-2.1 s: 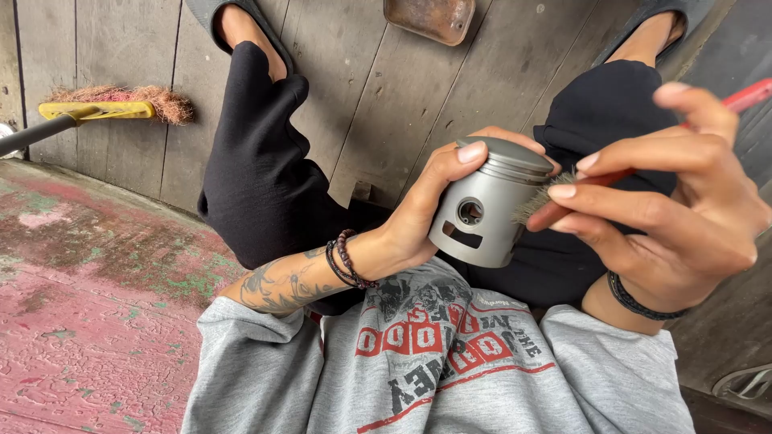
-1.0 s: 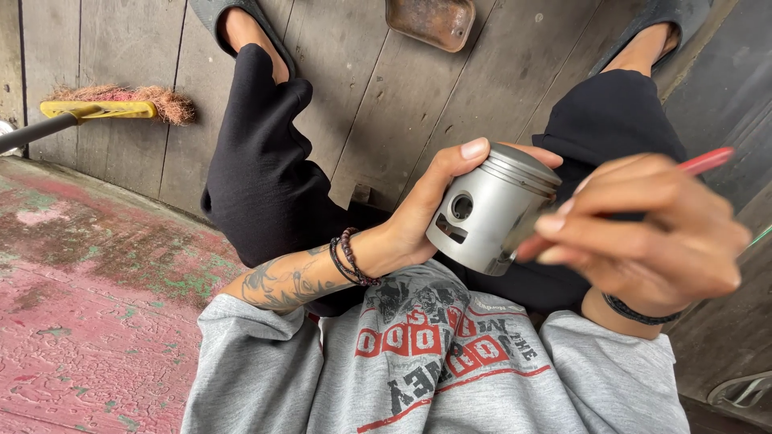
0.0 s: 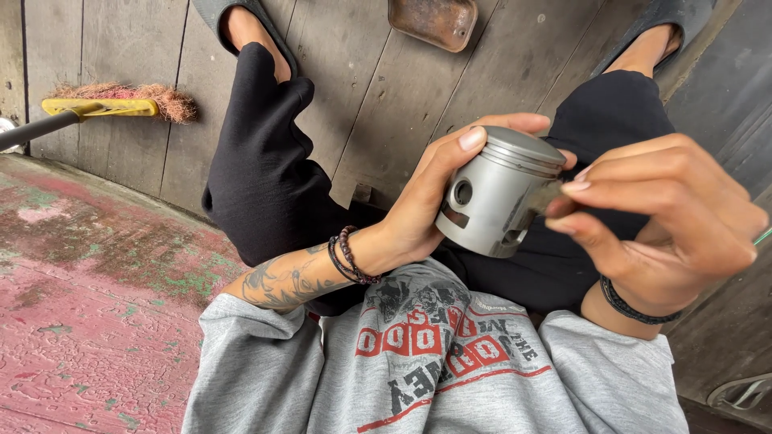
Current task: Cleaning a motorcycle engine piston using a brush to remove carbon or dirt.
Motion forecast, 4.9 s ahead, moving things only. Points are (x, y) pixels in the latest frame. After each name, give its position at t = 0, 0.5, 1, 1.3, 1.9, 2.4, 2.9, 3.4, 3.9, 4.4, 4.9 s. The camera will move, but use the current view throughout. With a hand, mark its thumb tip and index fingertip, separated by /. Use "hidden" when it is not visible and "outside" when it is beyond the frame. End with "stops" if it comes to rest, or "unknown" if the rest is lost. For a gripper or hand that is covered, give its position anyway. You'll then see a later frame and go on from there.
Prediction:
silver engine piston: (498, 192) (489, 190) (491, 197) (490, 196) (491, 198) (494, 195) (497, 191) (496, 194) (497, 184) (492, 182) (486, 182)
red-handled wire brush: (633, 197) (628, 202) (641, 192) (598, 238) (604, 239) (625, 204) (603, 219) (589, 228) (586, 218) (588, 222) (606, 222)
left hand: (480, 136)/(545, 125) (457, 127)/(545, 134) (462, 135)/(542, 152) (460, 133)/(545, 152) (464, 132)/(546, 152) (468, 133)/(545, 149) (472, 131)/(543, 143) (474, 134)/(543, 148) (481, 144)/(525, 135) (470, 129)/(527, 134) (464, 127)/(527, 131)
right hand: (540, 212)/(580, 190) (526, 216)/(562, 195) (540, 199)/(586, 182) (512, 280)/(529, 261) (514, 278)/(528, 252) (530, 215)/(558, 199) (519, 246)/(534, 223) (507, 262)/(516, 240) (502, 241)/(509, 221) (507, 244)/(517, 229) (522, 251)/(530, 231)

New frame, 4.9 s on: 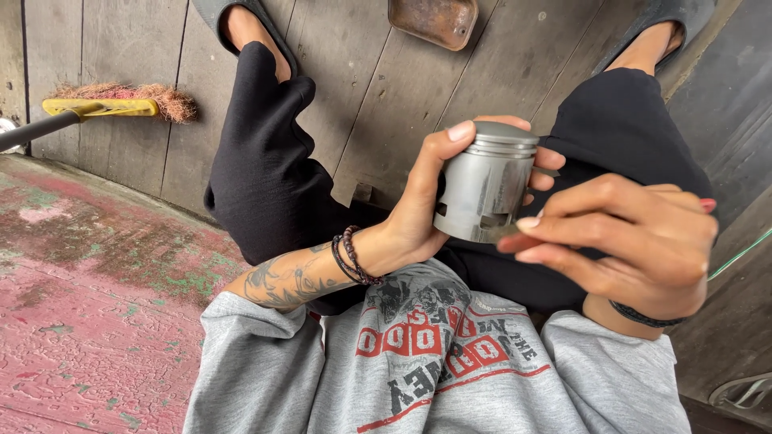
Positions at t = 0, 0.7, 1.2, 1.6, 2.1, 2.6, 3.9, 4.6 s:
silver engine piston: (486, 182) (492, 178) (493, 179) (505, 185) (502, 180) (501, 188) stops
red-handled wire brush: (607, 223) (582, 224) (583, 225) (614, 193) (614, 195) (620, 200) (587, 231) (612, 218)
left hand: (464, 127)/(527, 131) (485, 139)/(516, 120) (499, 158)/(518, 126) (493, 140)/(528, 130) (514, 160)/(515, 126) (501, 152)/(528, 137) (478, 122)/(541, 125) (479, 122)/(543, 142)
right hand: (522, 252)/(530, 231) (496, 247)/(508, 232) (500, 252)/(505, 236) (526, 190)/(554, 177) (528, 197)/(555, 180) (530, 202)/(566, 188) (508, 267)/(513, 247) (528, 232)/(557, 213)

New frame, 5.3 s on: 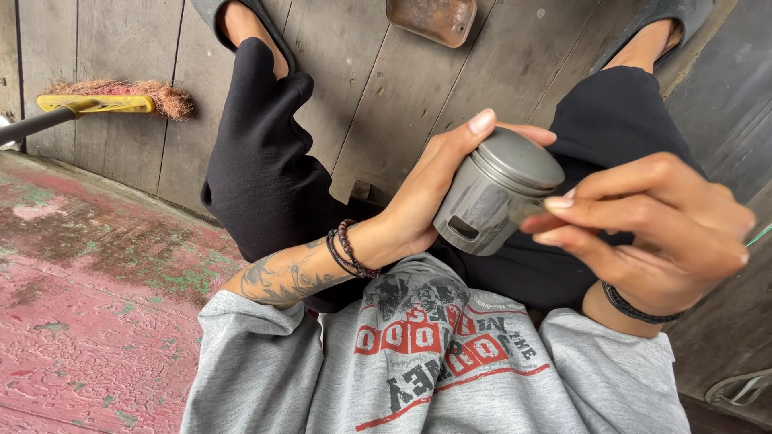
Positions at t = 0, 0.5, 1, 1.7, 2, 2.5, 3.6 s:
silver engine piston: (497, 189) (496, 188) (494, 183) (495, 159) (499, 161) (503, 183) (504, 183)
red-handled wire brush: (621, 210) (623, 208) (613, 217) (583, 215) (603, 207) (628, 198) (624, 204)
left hand: (484, 121)/(546, 141) (479, 119)/(543, 139) (472, 118)/(538, 132) (492, 136)/(495, 97) (512, 163)/(499, 101) (504, 160)/(523, 122) (507, 167)/(526, 127)
right hand: (534, 221)/(566, 207) (532, 219)/(566, 203) (527, 234)/(541, 219) (492, 217)/(504, 213) (506, 196)/(522, 188) (543, 196)/(581, 185) (533, 206)/(573, 191)

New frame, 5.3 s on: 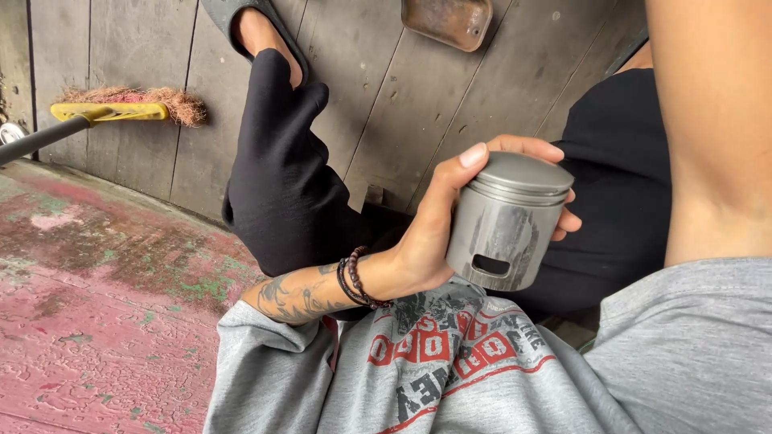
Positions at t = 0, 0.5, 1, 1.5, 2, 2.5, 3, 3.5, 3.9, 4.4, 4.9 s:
silver engine piston: (509, 221) (512, 212) (507, 212) (506, 202) (495, 188) (516, 210) (532, 224) (534, 234) (533, 228) (536, 232) (544, 241)
red-handled wire brush: hidden hidden (718, 69) (708, 144) outside (732, 146) (668, 177) (684, 209) (689, 223) (671, 202) (676, 209)
left hand: (480, 149)/(559, 156) (487, 140)/(561, 150) (479, 138)/(553, 150) (470, 126)/(552, 144) (457, 124)/(528, 134) (536, 251)/(549, 153) (559, 277)/(581, 168) (550, 273)/(571, 196) (548, 270)/(569, 189) (557, 281)/(573, 189) (557, 287)/(579, 203)

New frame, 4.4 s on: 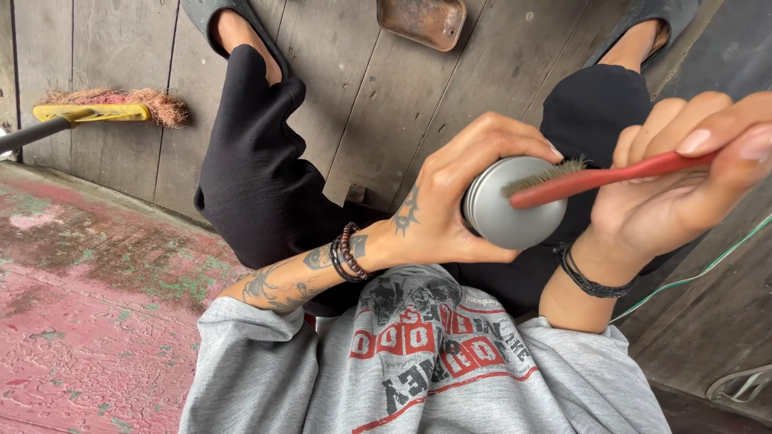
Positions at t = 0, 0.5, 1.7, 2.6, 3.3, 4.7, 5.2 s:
silver engine piston: (514, 203) (522, 213) (527, 218) (529, 219) (530, 218) (524, 216) (530, 221)
red-handled wire brush: (645, 169) (651, 178) (623, 194) (653, 183) (695, 180) (680, 225) (655, 234)
left hand: (534, 253)/(549, 158) (535, 260)/(556, 173) (540, 269)/(563, 180) (546, 262)/(564, 178) (546, 247)/(569, 179) (542, 254)/(562, 173) (551, 249)/(569, 180)
right hand: (757, 148)/(693, 150) (770, 157)/(706, 164) (673, 182)/(631, 183) (769, 165)/(711, 165) outside/(743, 164) outside/(733, 203) (761, 210)/(690, 212)

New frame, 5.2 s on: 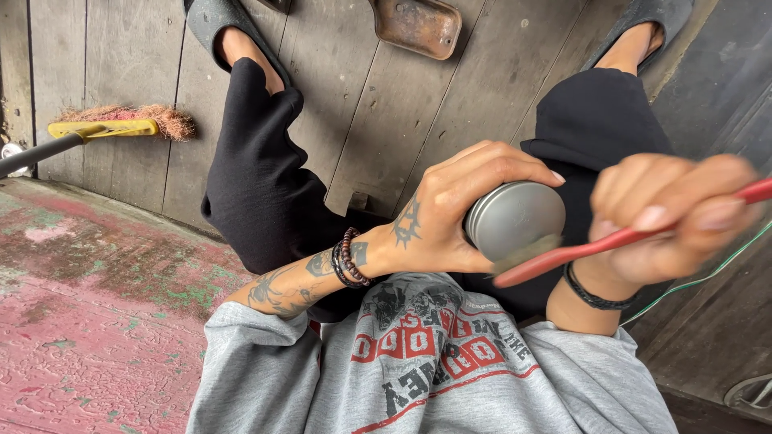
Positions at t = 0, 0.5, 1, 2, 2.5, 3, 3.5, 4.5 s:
red-handled wire brush: (637, 233) (635, 242) (634, 215) (639, 225) (648, 203) (664, 214) (656, 229) (683, 201)
left hand: (538, 252)/(549, 183) (541, 250)/(554, 186) (536, 250)/(550, 178) (532, 249)/(546, 179) (532, 270)/(549, 185) (529, 280)/(550, 201) stops
right hand: (735, 206)/(671, 210) (736, 216)/(672, 219) (749, 213)/(682, 202) (740, 198)/(667, 206) (749, 179)/(684, 183) (754, 170)/(698, 191) (751, 190)/(685, 206) outside/(722, 175)

